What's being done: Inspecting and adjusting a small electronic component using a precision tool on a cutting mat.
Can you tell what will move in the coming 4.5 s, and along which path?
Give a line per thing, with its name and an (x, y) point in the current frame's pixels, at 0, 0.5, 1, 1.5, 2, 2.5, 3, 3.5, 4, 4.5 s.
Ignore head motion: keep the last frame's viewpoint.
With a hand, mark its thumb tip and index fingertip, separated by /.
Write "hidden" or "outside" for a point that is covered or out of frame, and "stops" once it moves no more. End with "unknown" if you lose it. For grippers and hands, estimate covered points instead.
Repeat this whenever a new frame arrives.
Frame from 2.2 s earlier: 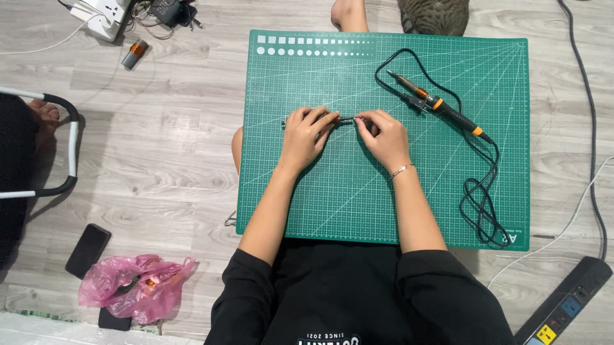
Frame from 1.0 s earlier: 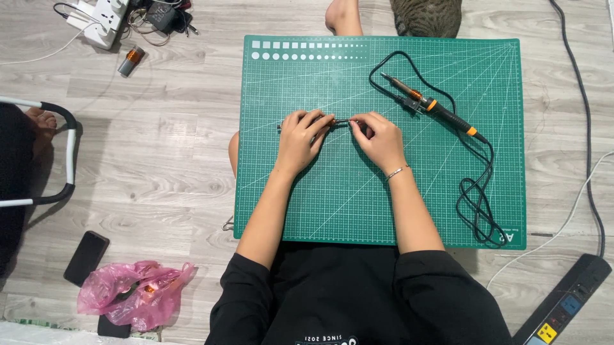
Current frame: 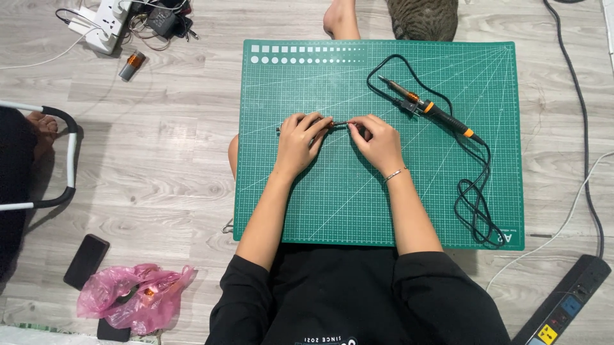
right hand: (352, 127)/(351, 124) (352, 127)/(351, 124) (365, 125)/(365, 125) (375, 118)/(374, 120) (387, 113)/(385, 115) (388, 112)/(387, 114) (416, 107)/(415, 110) (354, 132)/(345, 104) (369, 116)/(365, 115) (438, 101)/(435, 99)

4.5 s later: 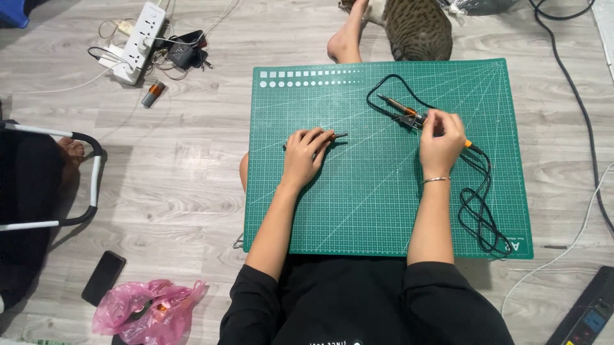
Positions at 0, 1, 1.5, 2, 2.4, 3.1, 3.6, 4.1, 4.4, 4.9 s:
right hand: (434, 114)/(430, 112) (461, 118)/(456, 105) (356, 139)/(347, 121) (348, 141)/(351, 141) (342, 148)/(348, 155) (339, 152)/(346, 158) stops

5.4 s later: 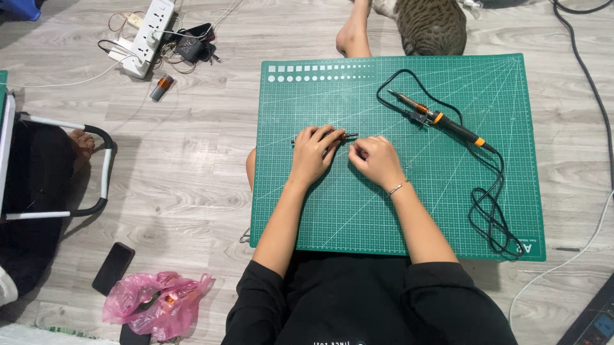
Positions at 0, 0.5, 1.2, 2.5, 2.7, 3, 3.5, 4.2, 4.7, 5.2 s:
small black precision tool with orange collar: (325, 137) (327, 137) (334, 142) (334, 142) (334, 142) (334, 143) (332, 142) (339, 151) (352, 159) (340, 145)
left hand: (338, 141)/(345, 130) (340, 139)/(341, 128) (347, 145)/(349, 133) (347, 145)/(349, 134) (347, 145)/(349, 135) (346, 145)/(349, 135) (345, 144)/(347, 134) (351, 155)/(355, 142) (362, 163)/(362, 148) (350, 146)/(352, 133)
right hand: (353, 148)/(360, 157) (353, 149)/(363, 160) (360, 141)/(367, 149) (361, 144)/(368, 151) (361, 144)/(368, 150) (361, 144)/(368, 151) (364, 144)/(370, 153) (362, 146)/(367, 161) (375, 149)/(376, 158) (359, 151)/(363, 160)

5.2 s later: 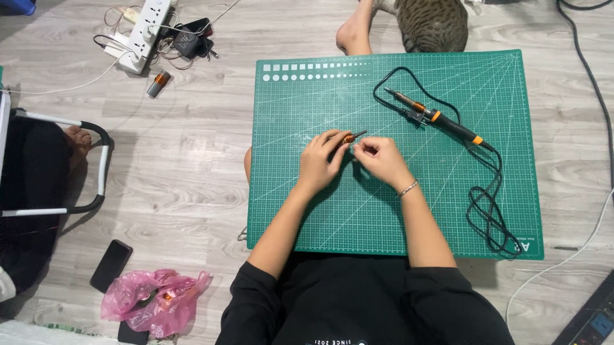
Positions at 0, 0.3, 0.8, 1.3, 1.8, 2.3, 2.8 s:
small black precision tool with orange collar: (338, 144) (335, 150) (345, 163) (343, 147) (345, 144) (351, 164) (349, 173)
left hand: (348, 145)/(349, 132) (345, 156)/(350, 143) (354, 170)/(356, 159) (351, 149)/(350, 135) (351, 149)/(357, 128) (356, 173)/(363, 156) (354, 186)/(358, 170)
right hand: (357, 149)/(361, 159) (356, 152)/(357, 161) (362, 151)/(367, 156) (357, 146)/(361, 149) (359, 145)/(358, 152) (366, 154)/(371, 162) (362, 165)/(367, 171)

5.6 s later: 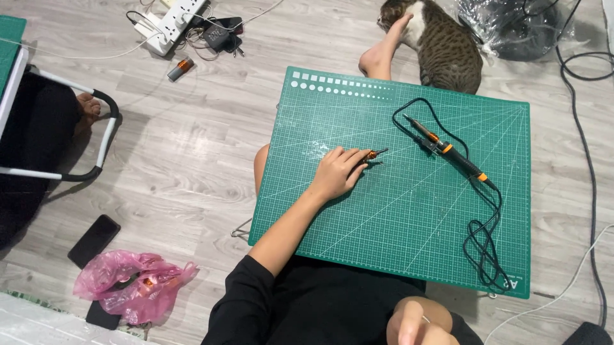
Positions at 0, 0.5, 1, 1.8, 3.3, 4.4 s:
small black precision tool with orange collar: (357, 159) (358, 160) (349, 153) (345, 150) (349, 160) (345, 153)
left hand: (366, 164)/(369, 151) (367, 166)/(370, 152) (359, 158)/(363, 143) (353, 154)/(354, 139) (356, 169)/(360, 155) (355, 161)/(346, 148)

